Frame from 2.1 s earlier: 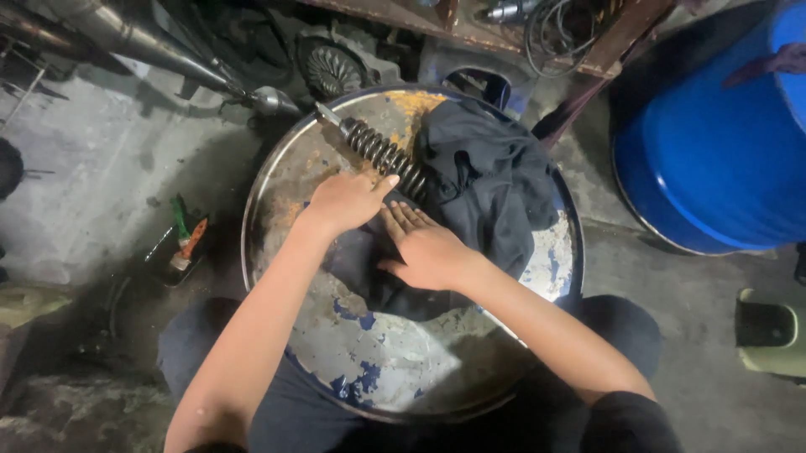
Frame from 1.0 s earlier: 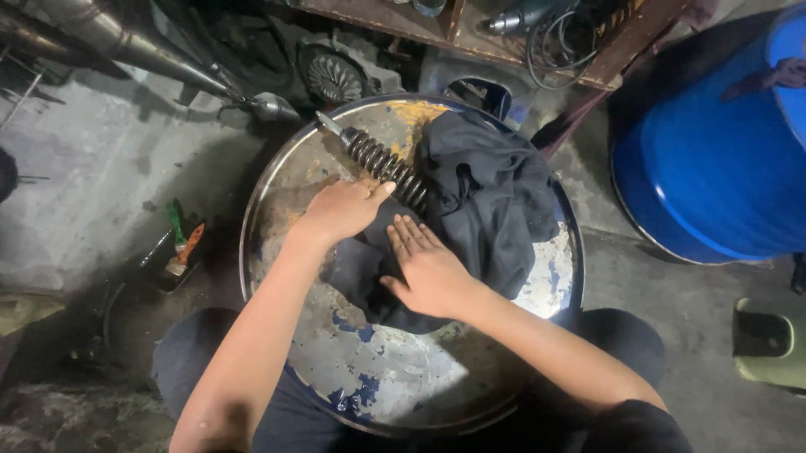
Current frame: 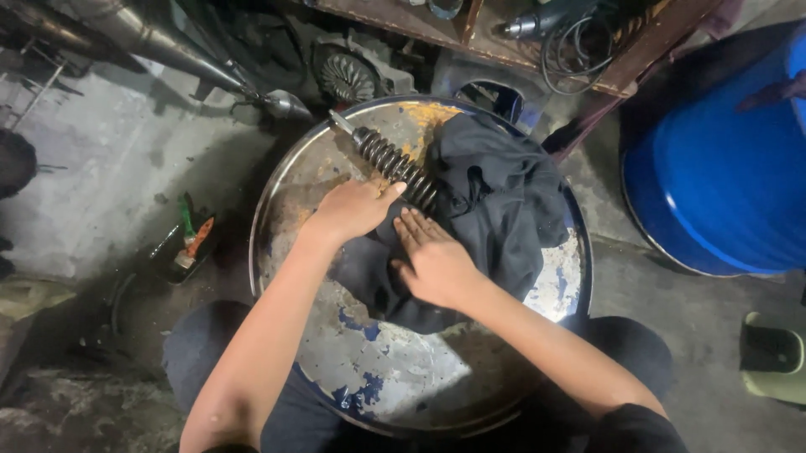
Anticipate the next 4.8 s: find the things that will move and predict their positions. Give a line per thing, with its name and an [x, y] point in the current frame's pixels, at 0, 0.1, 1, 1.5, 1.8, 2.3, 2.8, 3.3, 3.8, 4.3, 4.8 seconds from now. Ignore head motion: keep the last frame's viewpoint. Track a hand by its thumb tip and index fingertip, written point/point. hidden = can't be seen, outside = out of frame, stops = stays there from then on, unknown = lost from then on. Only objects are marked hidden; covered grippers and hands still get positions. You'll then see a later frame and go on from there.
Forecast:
right hand: [393, 267]/[398, 221] [385, 281]/[391, 232] [379, 296]/[386, 242] [391, 273]/[401, 225] [396, 272]/[403, 225] [383, 297]/[391, 241] [395, 274]/[404, 225] [381, 295]/[391, 241] [392, 274]/[404, 225] [381, 290]/[390, 239] [381, 288]/[396, 234]

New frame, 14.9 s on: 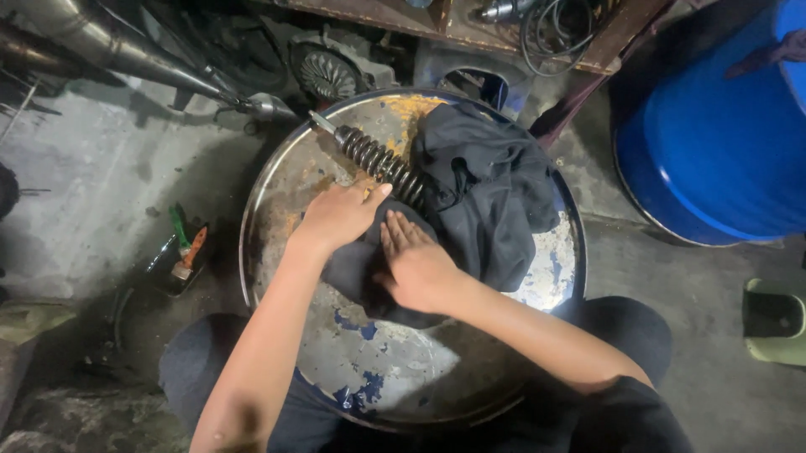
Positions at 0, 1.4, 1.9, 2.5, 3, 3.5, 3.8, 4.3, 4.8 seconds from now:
right hand: [377, 282]/[386, 227] [375, 300]/[388, 240] [375, 284]/[387, 229] [375, 286]/[386, 229] [376, 296]/[390, 235] [377, 278]/[388, 223] [378, 282]/[389, 224] [379, 298]/[389, 237] [380, 287]/[388, 228]

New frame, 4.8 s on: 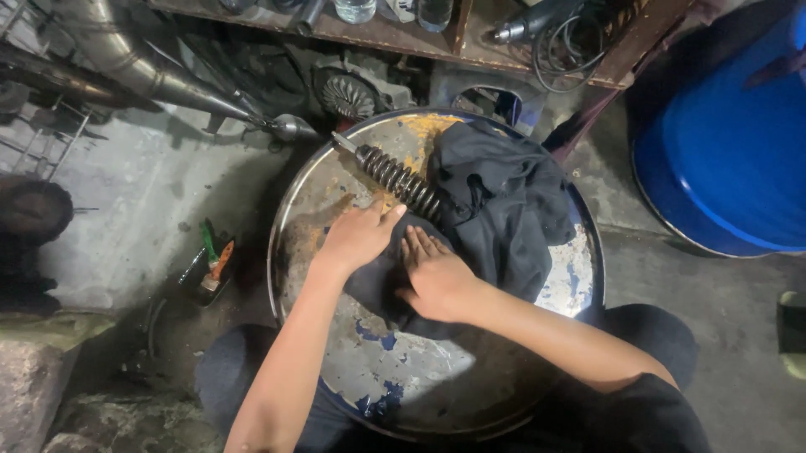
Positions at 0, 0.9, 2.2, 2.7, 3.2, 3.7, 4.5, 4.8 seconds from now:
right hand: [400, 298]/[407, 242] [394, 308]/[406, 250] [382, 295]/[388, 241] [380, 305]/[375, 264] [406, 276]/[402, 263] [410, 324]/[395, 287] [405, 337]/[395, 283] [410, 337]/[398, 280]

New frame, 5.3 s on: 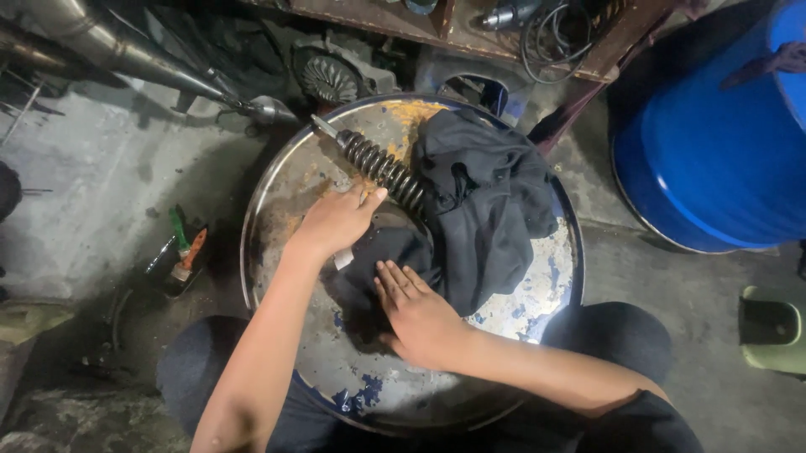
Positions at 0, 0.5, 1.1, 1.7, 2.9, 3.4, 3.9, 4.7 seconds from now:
right hand: [383, 340]/[377, 279] [379, 328]/[376, 268] [379, 340]/[374, 278] [380, 322]/[378, 261] [380, 329]/[378, 266] [376, 335]/[377, 272] [381, 342]/[378, 278] [386, 325]/[386, 262]

